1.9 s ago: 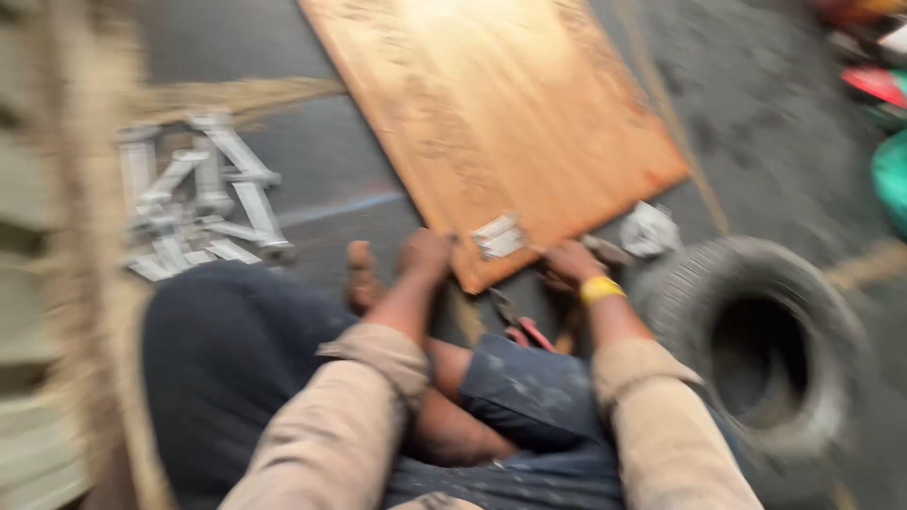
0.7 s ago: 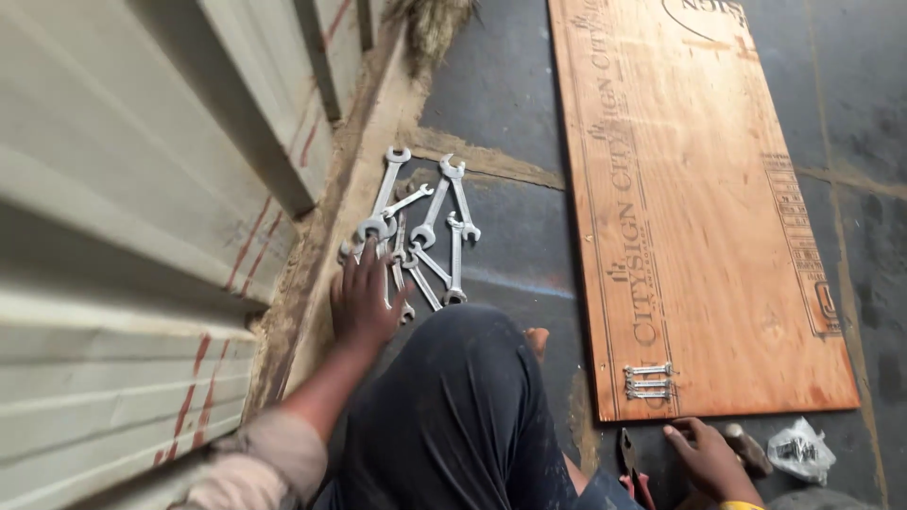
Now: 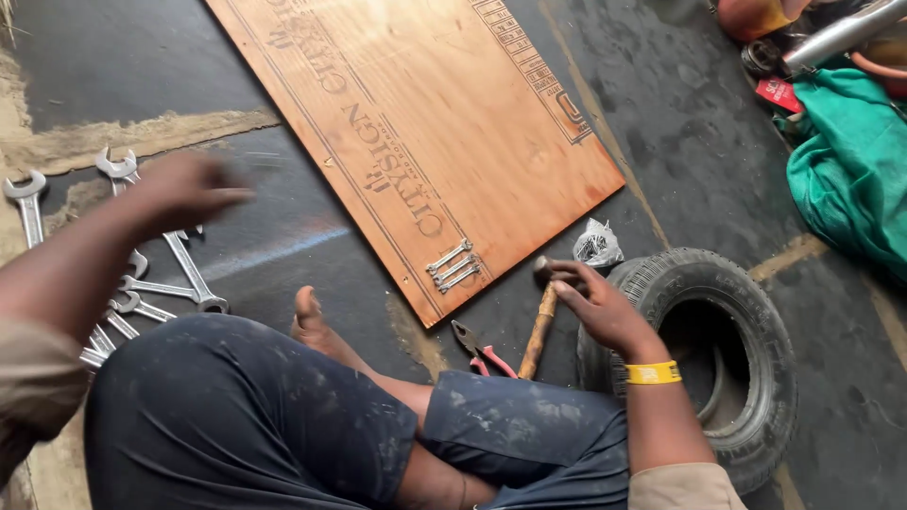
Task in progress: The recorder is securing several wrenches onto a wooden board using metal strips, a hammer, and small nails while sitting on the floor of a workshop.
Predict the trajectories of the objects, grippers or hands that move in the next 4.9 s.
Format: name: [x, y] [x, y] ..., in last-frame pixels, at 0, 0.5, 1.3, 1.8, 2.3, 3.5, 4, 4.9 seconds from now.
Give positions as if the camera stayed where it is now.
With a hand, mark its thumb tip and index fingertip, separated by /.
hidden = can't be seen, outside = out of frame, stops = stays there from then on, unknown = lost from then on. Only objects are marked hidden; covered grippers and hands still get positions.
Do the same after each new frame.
small silver wrench: [319, 209] [446, 222] [482, 221] [470, 221] [471, 216] [467, 221] [474, 230] [480, 224]
small nail: hidden hidden hidden hidden hidden [538, 242] [482, 241] [468, 247]
left hand: [247, 202]/[217, 213] [438, 231]/[434, 222] [462, 230]/[451, 224] [454, 233]/[446, 226] [449, 239]/[449, 231] [455, 241]/[454, 233] [448, 252]/[468, 244] [462, 254]/[471, 247]
right hand: [558, 292]/[556, 272] [553, 297]/[548, 282] [629, 237]/[624, 229] [622, 227]/[626, 226] [621, 231]/[620, 224] [548, 245]/[545, 243] [485, 243]/[493, 236] [469, 257]/[473, 246]

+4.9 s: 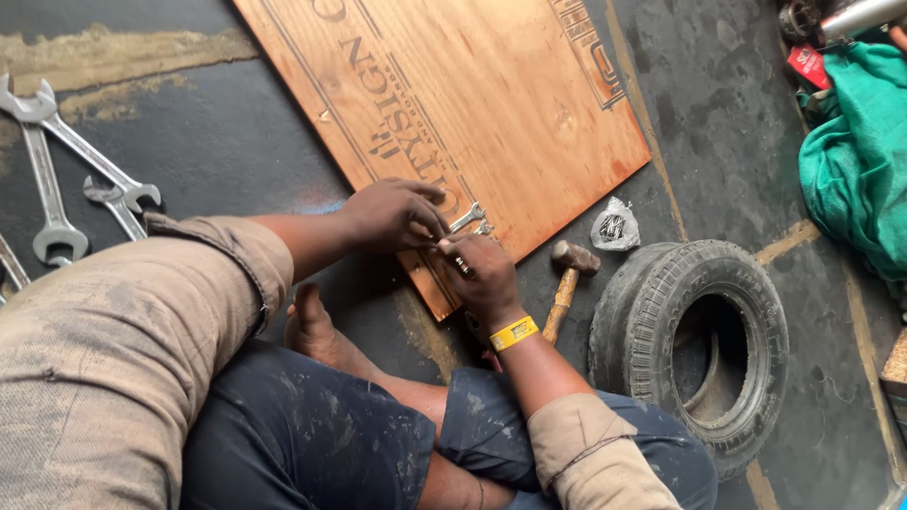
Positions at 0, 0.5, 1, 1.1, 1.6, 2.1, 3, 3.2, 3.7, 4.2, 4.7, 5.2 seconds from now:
hammer with wooden handle: [565, 285] [565, 285] [547, 272] [489, 288] [474, 267] [481, 261] [497, 264] [483, 260] [527, 287] [538, 250] [517, 262] [530, 254]
left hand: [429, 248]/[441, 239] [428, 252]/[434, 249] [425, 254]/[433, 250] [424, 254]/[434, 249] [420, 251]/[431, 244] [417, 249]/[427, 247] [409, 251]/[442, 230] [401, 263]/[449, 205] [387, 275]/[454, 196] [382, 271]/[451, 205] [398, 237]/[431, 174] [360, 243]/[426, 196]
right hand: [440, 257]/[447, 246] [549, 290]/[582, 292] [535, 281]/[533, 276] [492, 297]/[497, 279] [480, 286]/[483, 282] [481, 285]/[486, 274] [490, 278]/[496, 276] [478, 280]/[482, 273] [503, 302]/[503, 289] [525, 266]/[519, 277] [505, 276]/[504, 260] [521, 266]/[512, 281]

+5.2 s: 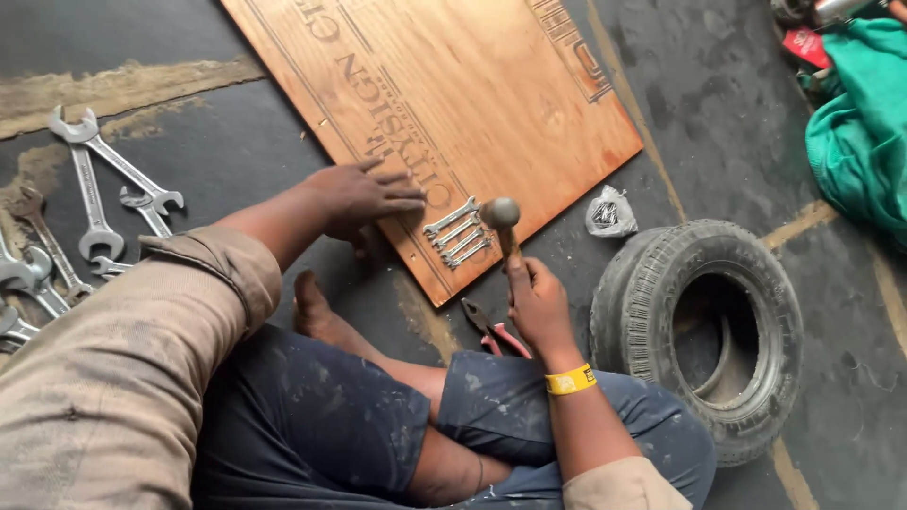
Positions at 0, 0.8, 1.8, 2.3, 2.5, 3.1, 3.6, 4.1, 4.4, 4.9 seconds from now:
plywood board with printed lettering: [439, 113] [412, 73] [435, 66] [451, 82] [444, 75] [449, 96] [437, 82] stops
hammer with wooden handle: [507, 239] [579, 256] [604, 299] [604, 299] [604, 299] [578, 292] [530, 234] [543, 238] [521, 231] [512, 221]
left hand: [363, 248]/[423, 201] [394, 198]/[395, 206] [381, 199]/[394, 229] [415, 209]/[419, 237] [433, 209]/[431, 231] [433, 207]/[415, 206] [461, 220]/[462, 204] [441, 219]/[452, 166] [436, 216]/[447, 167] [432, 207]/[444, 161]
right hand: [514, 260]/[509, 277] [535, 245]/[557, 239] [505, 217]/[468, 191] [559, 229]/[525, 200] [538, 212]/[523, 223] [547, 281]/[591, 275] [517, 262]/[509, 269] [517, 267]/[526, 267] [508, 270]/[521, 272] [498, 260]/[507, 258]

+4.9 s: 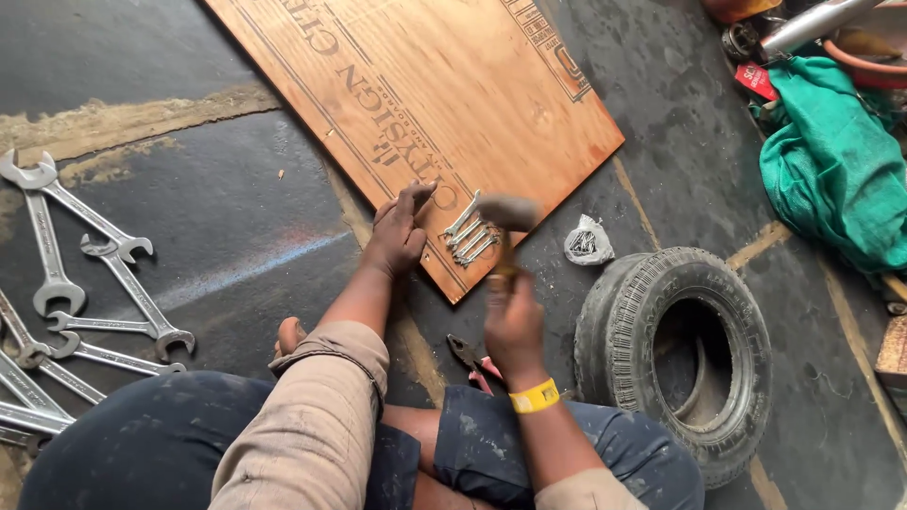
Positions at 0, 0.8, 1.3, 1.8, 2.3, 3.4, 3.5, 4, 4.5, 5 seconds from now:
plywood board with printed lettering: [422, 113] [422, 113] [454, 92] [459, 82] [462, 121] [460, 143] [454, 135] [433, 101] [413, 106] [425, 137]
hammer with wooden handle: [506, 241] [545, 250] [587, 260] [581, 279] [582, 308] stops
left hand: [418, 232]/[428, 186] [411, 212]/[404, 197] [446, 247]/[429, 263] [451, 269]/[442, 281] [442, 292]/[435, 302] [448, 292]/[433, 308] [444, 290]/[430, 304] [410, 250]/[407, 275] [369, 257]/[360, 274] [375, 277]/[351, 292]
right hand: [490, 281]/[498, 278] [519, 270]/[528, 271] [555, 271]/[568, 274] [533, 278]/[565, 256] [470, 255]/[459, 222] [454, 266]/[438, 229] [461, 260]/[448, 225] [504, 243]/[489, 252] [454, 262]/[453, 276] [490, 260]/[492, 245]

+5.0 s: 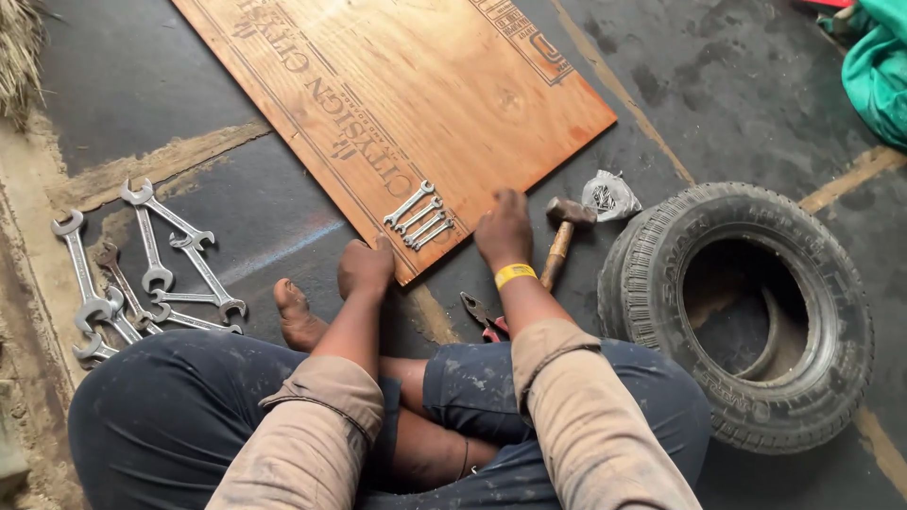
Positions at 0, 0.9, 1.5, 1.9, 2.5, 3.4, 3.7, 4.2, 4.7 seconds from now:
hammer with wooden handle: [561, 241] [561, 241] [561, 241] [561, 241] [561, 241] [561, 241] [561, 241] [582, 256] [459, 195]
left hand: [383, 236]/[370, 253] [445, 227]/[442, 205] [443, 229]/[444, 207] [439, 225]/[427, 198] [434, 198]/[440, 189] [442, 206]/[442, 193] [443, 206]/[442, 197] [449, 209]/[451, 203] [446, 212]/[450, 204]
right hand: [486, 213]/[491, 200] [641, 181]/[634, 172] [628, 192]/[638, 192] [626, 207]/[643, 201] [453, 186]/[452, 171] [441, 195]/[446, 191] [449, 195]/[451, 184] [568, 263]/[593, 274] [483, 224]/[495, 241]

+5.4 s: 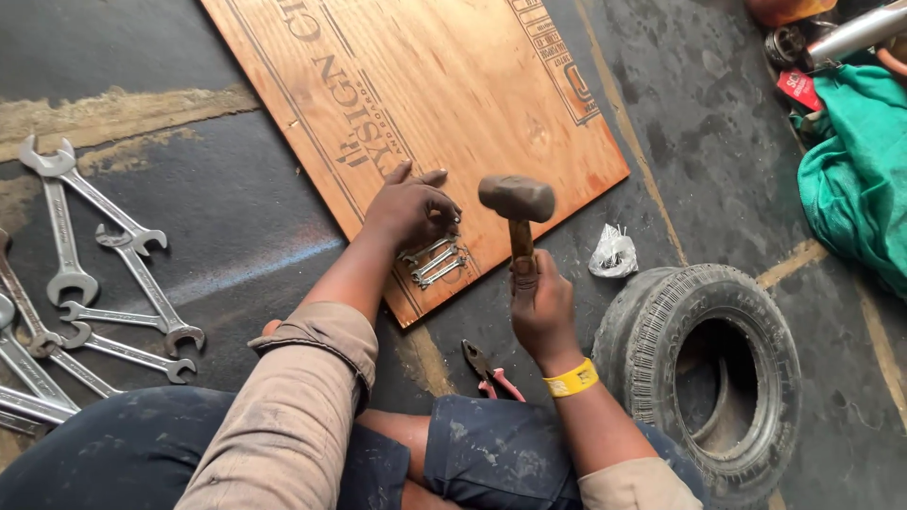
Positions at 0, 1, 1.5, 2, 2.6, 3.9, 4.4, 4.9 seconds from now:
hammer with wooden handle: [519, 227] [512, 235] [530, 236] [541, 234] [529, 274] [602, 280] [604, 300] [596, 333]
left hand: [452, 232]/[452, 225] [420, 193]/[441, 168] [421, 186]/[441, 171] [410, 174]/[425, 162] [377, 245]/[347, 242] [412, 269]/[355, 237] [433, 288]/[387, 234] [524, 379]/[522, 329]
right hand: [516, 258]/[517, 271] [513, 258]/[518, 274] [518, 261]/[514, 267] [532, 248]/[533, 261] [506, 254]/[515, 263] [560, 256]/[579, 271] [551, 270]/[579, 253] [461, 260]/[485, 216]

